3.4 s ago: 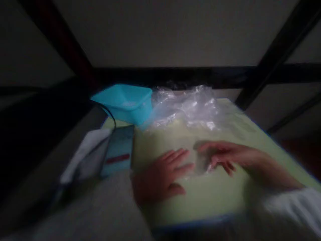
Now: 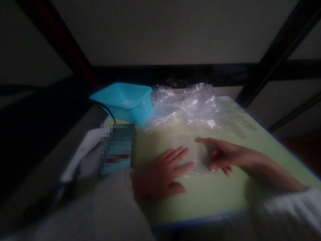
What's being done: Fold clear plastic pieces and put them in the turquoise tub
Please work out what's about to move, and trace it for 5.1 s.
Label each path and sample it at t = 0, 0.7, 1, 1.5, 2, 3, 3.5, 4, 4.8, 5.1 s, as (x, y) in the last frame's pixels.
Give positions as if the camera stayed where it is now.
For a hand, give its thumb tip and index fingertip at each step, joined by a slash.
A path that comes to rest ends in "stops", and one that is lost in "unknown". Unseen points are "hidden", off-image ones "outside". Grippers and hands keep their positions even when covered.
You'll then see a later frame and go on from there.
right hand: (211, 171)/(197, 141) (214, 172)/(198, 144) (211, 159)/(200, 144) (208, 149)/(192, 141) (207, 146)/(193, 138) (196, 175)/(186, 146) (197, 178)/(189, 145) (193, 158)/(187, 134) (188, 162)/(183, 140) (187, 167)/(184, 141)

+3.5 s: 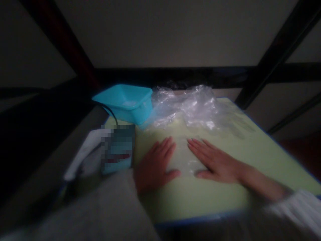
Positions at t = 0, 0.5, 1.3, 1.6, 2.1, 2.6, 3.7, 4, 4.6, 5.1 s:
left hand: (178, 173)/(176, 146) (178, 168)/(177, 145) (177, 168)/(176, 147) (177, 168)/(176, 146) (178, 169)/(176, 146) (171, 159)/(176, 148) (175, 180)/(176, 175) (176, 179)/(177, 174) (176, 169)/(173, 175) (175, 169)/(173, 175)
right hand: (196, 178)/(188, 146) (193, 158)/(187, 135) (188, 162)/(183, 140) (187, 167)/(183, 141) (189, 173)/(188, 142) (200, 170)/(190, 153) (211, 167)/(207, 170) (210, 165)/(207, 170) (210, 170)/(204, 164) (209, 163)/(207, 166)

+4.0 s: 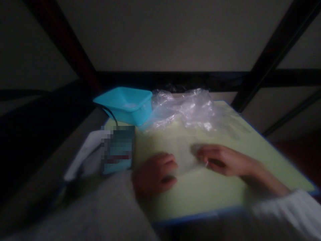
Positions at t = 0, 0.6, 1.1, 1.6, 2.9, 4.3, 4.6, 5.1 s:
clear plastic piece: (184, 155) (184, 151) (184, 152) (184, 152) (184, 151) (189, 160) (183, 166) (185, 166)
left hand: (175, 179)/(176, 174) (175, 170)/(172, 176) (174, 169)/(172, 175) (174, 169)/(172, 176) (174, 170)/(172, 176) (173, 168)/(169, 150) (161, 146)/(154, 133) (164, 154)/(167, 147)
right hand: (208, 165)/(205, 170) (207, 169)/(202, 164) (206, 163)/(205, 165) (211, 160)/(211, 168) (203, 164)/(194, 162) (198, 142)/(200, 148) (208, 175)/(210, 177) (204, 163)/(192, 143)

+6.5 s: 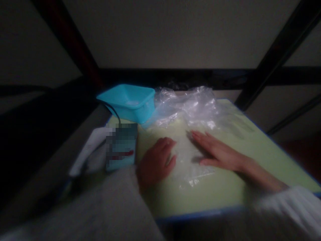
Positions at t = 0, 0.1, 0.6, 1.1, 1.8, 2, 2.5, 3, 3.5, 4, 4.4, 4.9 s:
clear plastic piece: (188, 161) (188, 162) (188, 161) (189, 160) (190, 160) (188, 160) (186, 160) (188, 161) (188, 161) (183, 155) (184, 148) (183, 144)
left hand: (174, 154)/(177, 144) (182, 160)/(184, 143) (187, 172)/(182, 146) (185, 169)/(180, 141) (170, 149)/(173, 154) (170, 149)/(173, 154) (169, 150)/(173, 156) (170, 150)/(174, 155) (170, 150)/(174, 156) (165, 147)/(168, 154) (165, 145)/(166, 149) (165, 145)/(164, 146)
right hand: (199, 166)/(190, 136) (194, 169)/(186, 138) (193, 171)/(188, 141) (200, 168)/(192, 139) (214, 173)/(221, 179) (213, 171)/(220, 179) (216, 174)/(216, 181) (211, 168)/(205, 169) (210, 162)/(200, 162) (209, 159)/(204, 161) (201, 143)/(201, 139) (201, 141)/(203, 134)

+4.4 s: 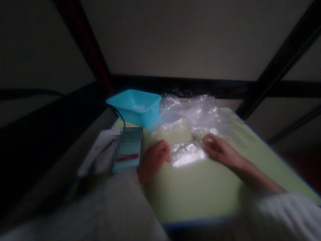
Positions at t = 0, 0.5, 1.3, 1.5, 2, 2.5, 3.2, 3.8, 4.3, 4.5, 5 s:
left hand: (169, 150)/(170, 154) (169, 150)/(168, 150) (169, 151)/(168, 146) (169, 152)/(170, 148) (170, 153)/(171, 147) (170, 154)/(172, 148) (165, 149)/(165, 142) (190, 185)/(200, 166) (198, 201)/(203, 168) (200, 202)/(204, 168) (202, 204)/(206, 171)
right hand: (204, 150)/(204, 145) (204, 148)/(206, 140) (205, 148)/(204, 140) (205, 148)/(203, 140) (205, 147)/(203, 140) (205, 146)/(203, 139) (205, 147)/(201, 142) (214, 164)/(209, 168) (215, 164)/(210, 171) (215, 164)/(211, 172) (216, 163)/(207, 168)

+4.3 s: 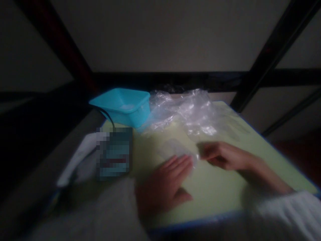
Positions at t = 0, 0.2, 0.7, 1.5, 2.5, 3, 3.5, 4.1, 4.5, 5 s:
clear plastic piece: (178, 155) (178, 155) (178, 154) (179, 159) (175, 159) (177, 161) (181, 165) (177, 163) (177, 165) (175, 163)
left hand: (192, 201)/(196, 166) (194, 202)/(197, 166) (196, 204)/(200, 168) (168, 158)/(171, 148) (190, 217)/(194, 175) (187, 231)/(200, 182) (180, 181)/(186, 160) (177, 181)/(171, 149) (176, 190)/(174, 155) (174, 185)/(172, 178)
right hand: (209, 161)/(204, 168) (208, 161)/(205, 169) (209, 160)/(201, 165) (207, 170)/(204, 178) (175, 196)/(158, 166) (168, 159)/(156, 145) (177, 147)/(166, 136) (185, 179)/(171, 159) (190, 185)/(195, 185) (189, 181)/(187, 180)

